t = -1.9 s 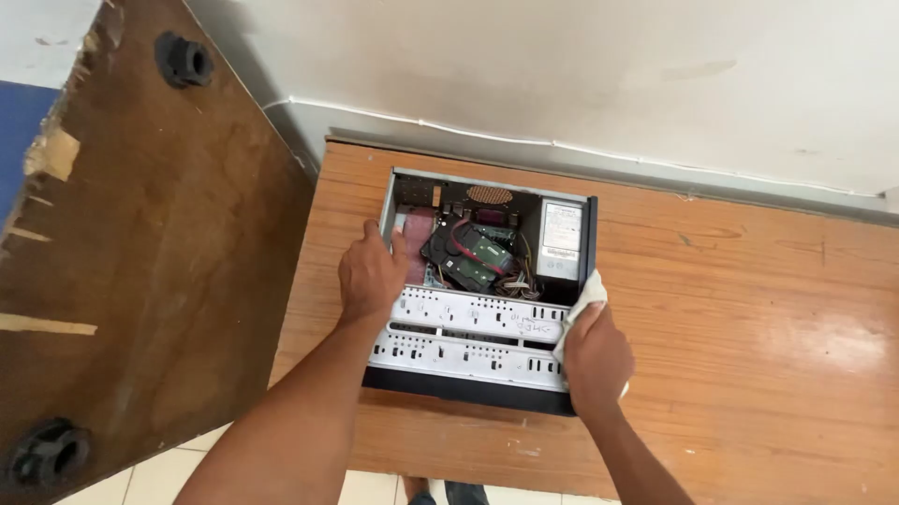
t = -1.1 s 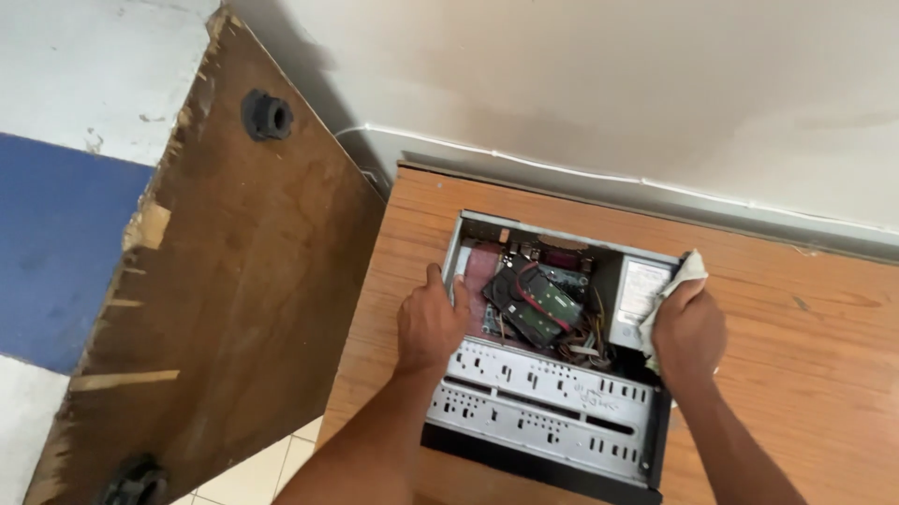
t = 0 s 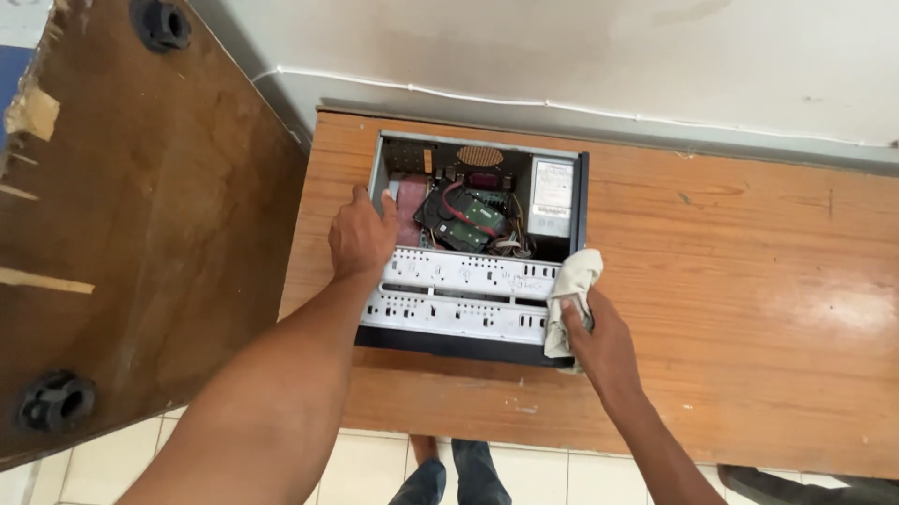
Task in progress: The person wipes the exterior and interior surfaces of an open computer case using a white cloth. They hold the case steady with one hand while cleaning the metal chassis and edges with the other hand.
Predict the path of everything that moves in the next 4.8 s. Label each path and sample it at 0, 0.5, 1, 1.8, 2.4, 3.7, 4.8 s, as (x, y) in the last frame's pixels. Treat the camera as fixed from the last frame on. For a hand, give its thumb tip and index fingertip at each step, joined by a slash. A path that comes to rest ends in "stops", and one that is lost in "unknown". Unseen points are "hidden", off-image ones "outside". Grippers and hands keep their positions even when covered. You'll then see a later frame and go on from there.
white cloth: (570, 295) (572, 216) (563, 173) (570, 271) (541, 281) (503, 277) (543, 256)
right hand: (567, 303)/(576, 301) (556, 206)/(569, 208) (566, 130)/(558, 165) (502, 280)/(529, 243) (484, 288)/(515, 253) (438, 304)/(453, 264) (495, 285)/(511, 246)

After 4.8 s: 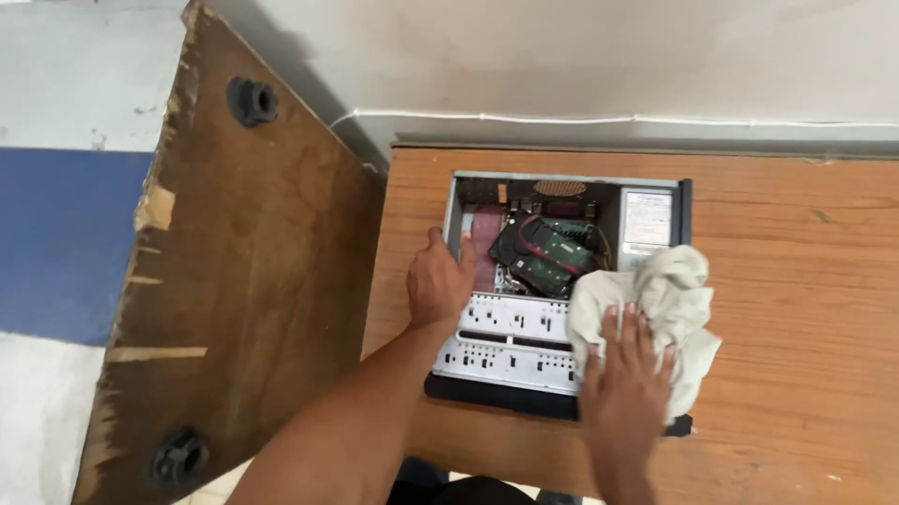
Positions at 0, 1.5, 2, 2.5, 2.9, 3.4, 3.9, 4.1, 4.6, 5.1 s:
white cloth: (649, 317) (584, 309) (504, 311) (484, 307) (624, 347) (469, 332) (504, 342) (485, 341) (601, 352) (465, 372)
left hand: (468, 234)/(444, 245) (464, 233)/(438, 238) (463, 233)/(438, 227) (446, 239)/(422, 239) (458, 232)/(428, 230) (448, 232)/(425, 231) (451, 221)/(431, 219) (451, 231)/(428, 228) stops
right hand: (592, 346)/(611, 303) (563, 363)/(569, 326) (475, 386)/(471, 354) (444, 407)/(433, 370) (622, 386)/(635, 377) (458, 380)/(459, 365) (507, 376)/(544, 357) (442, 376)/(467, 364) (581, 387)/(609, 388) (443, 377)/(446, 372)

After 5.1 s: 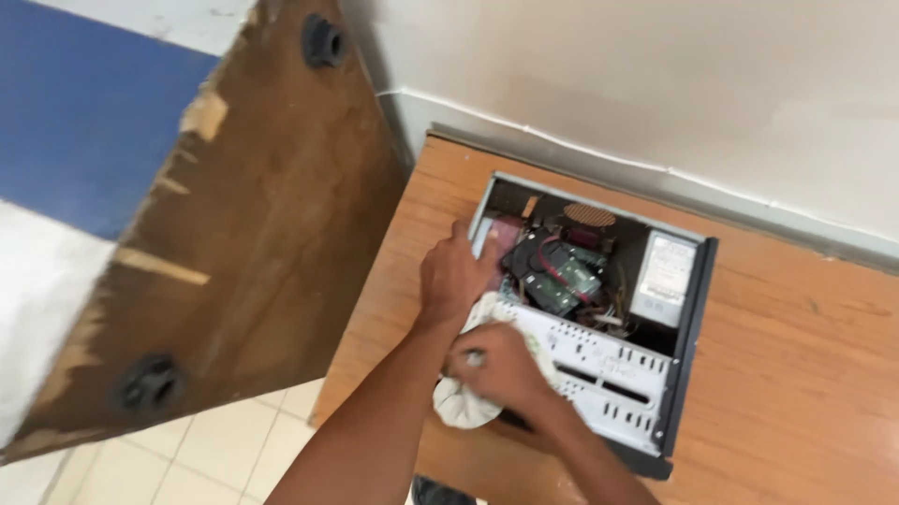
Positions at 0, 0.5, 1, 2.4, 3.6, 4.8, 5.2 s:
white cloth: (475, 376) (480, 330) (487, 208) (486, 262) (463, 304) (481, 228) (446, 309)
left hand: (491, 237)/(464, 231) (507, 383)/(504, 339) (497, 204)/(485, 203) (465, 212)/(484, 235) (471, 229)/(486, 229) (451, 173)/(495, 184) (482, 157)/(517, 163)
right hand: (452, 376)/(455, 372) (553, 323)/(554, 320) (560, 315)/(564, 318) (566, 307)/(568, 322) (570, 302)/(572, 314) (566, 303)/(568, 318) (571, 309)/(572, 321)

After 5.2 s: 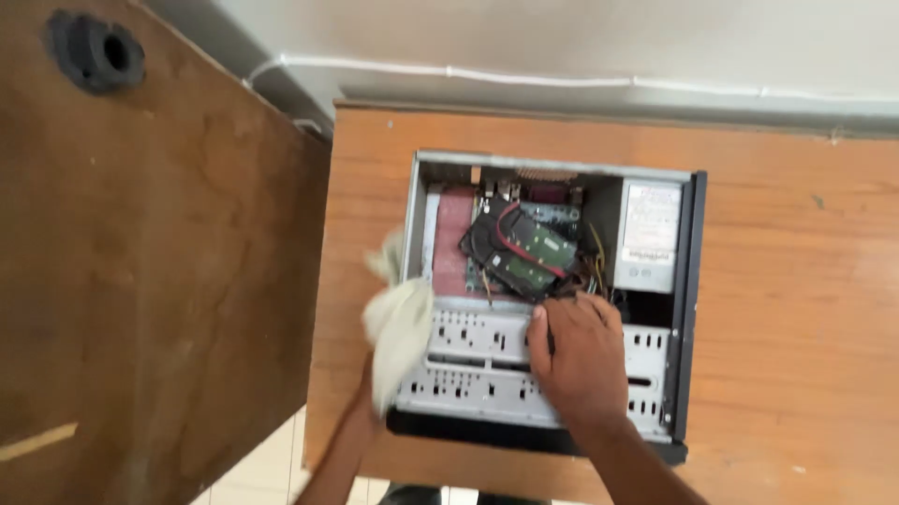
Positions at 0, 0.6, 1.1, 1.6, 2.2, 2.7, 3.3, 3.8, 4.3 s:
white cloth: (398, 320) (419, 166) (429, 317) (416, 245) (416, 216) (392, 373) (428, 200) (378, 401) (484, 419)
left hand: (385, 119)/(431, 115) (397, 141)/(425, 153) (398, 280)/(396, 255) (400, 224)/(428, 236) (393, 167)/(423, 194) (372, 371)/(406, 376) (388, 235)/(415, 232) (389, 440)/(397, 406) (543, 464)/(519, 430)
right hand: (535, 312)/(541, 320) (541, 298)/(545, 306) (538, 296)/(542, 305) (540, 309)/(545, 321) (540, 308)/(544, 314) (539, 325)/(542, 325) (545, 315)/(547, 322) (553, 320)/(557, 319) (615, 386)/(592, 332)

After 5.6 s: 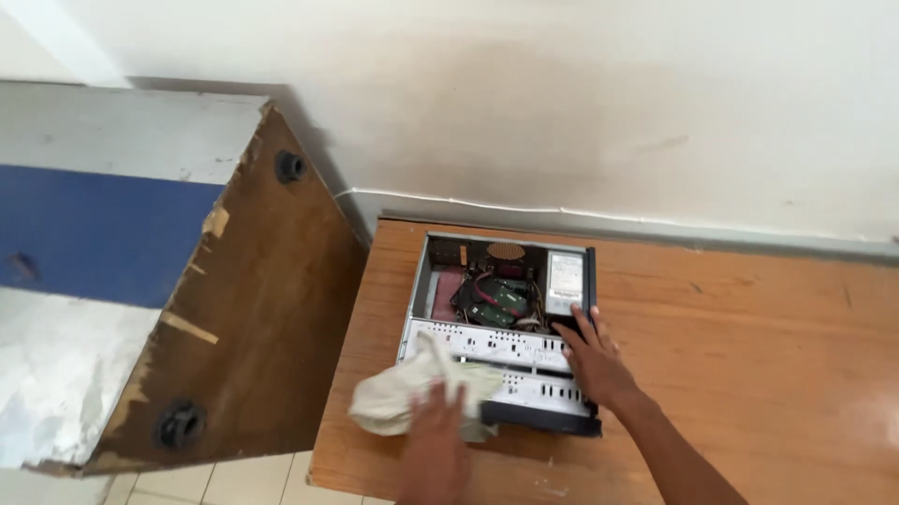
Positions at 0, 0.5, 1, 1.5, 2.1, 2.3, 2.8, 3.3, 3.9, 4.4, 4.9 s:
white cloth: (419, 389) (435, 369) (437, 348) (447, 283) (433, 291) (430, 270) (443, 261) (430, 276) (451, 247) (431, 273) (438, 262)
left hand: (456, 435)/(460, 385) (441, 401)/(464, 386) (430, 310)/(407, 279) (437, 252)/(432, 234) (426, 290)/(420, 282) (429, 287)/(422, 272) (438, 263)/(430, 247) (432, 296)/(425, 279) (447, 253)/(442, 228) (435, 302)/(432, 299) (441, 292)/(434, 285)
right hand: (566, 353)/(557, 326) (539, 350)/(561, 326) (550, 336)/(586, 318) (560, 327)/(594, 318) (559, 327)/(598, 315) (562, 327)/(600, 319) (561, 322)/(594, 310) (589, 311)/(600, 330) (592, 303)/(602, 324) (598, 304)/(606, 324) (604, 330)/(608, 348)

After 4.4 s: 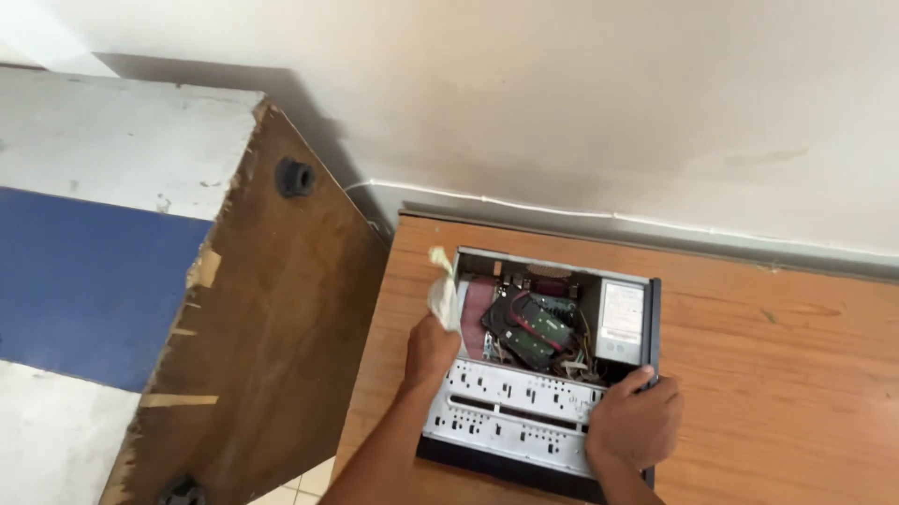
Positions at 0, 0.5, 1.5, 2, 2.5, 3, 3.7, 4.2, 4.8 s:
white cloth: (444, 295) (452, 282) (441, 293) (447, 270) (461, 268) (445, 279) (463, 247) (444, 267) (459, 250)
left hand: (448, 332)/(444, 324) (454, 320)/(447, 309) (440, 334)/(431, 333) (454, 304)/(447, 295) (459, 288)/(455, 282) (446, 314)/(441, 310) (465, 265)/(456, 260) (452, 304)/(445, 301) (470, 277)/(458, 267)
right hand: (646, 368)/(651, 388) (645, 384)/(646, 404) (635, 371)/(641, 388) (632, 375)/(639, 393) (637, 389)/(647, 407) (635, 364)/(644, 384) (635, 361)/(649, 374) (638, 370)/(642, 385) (642, 378)/(646, 391)

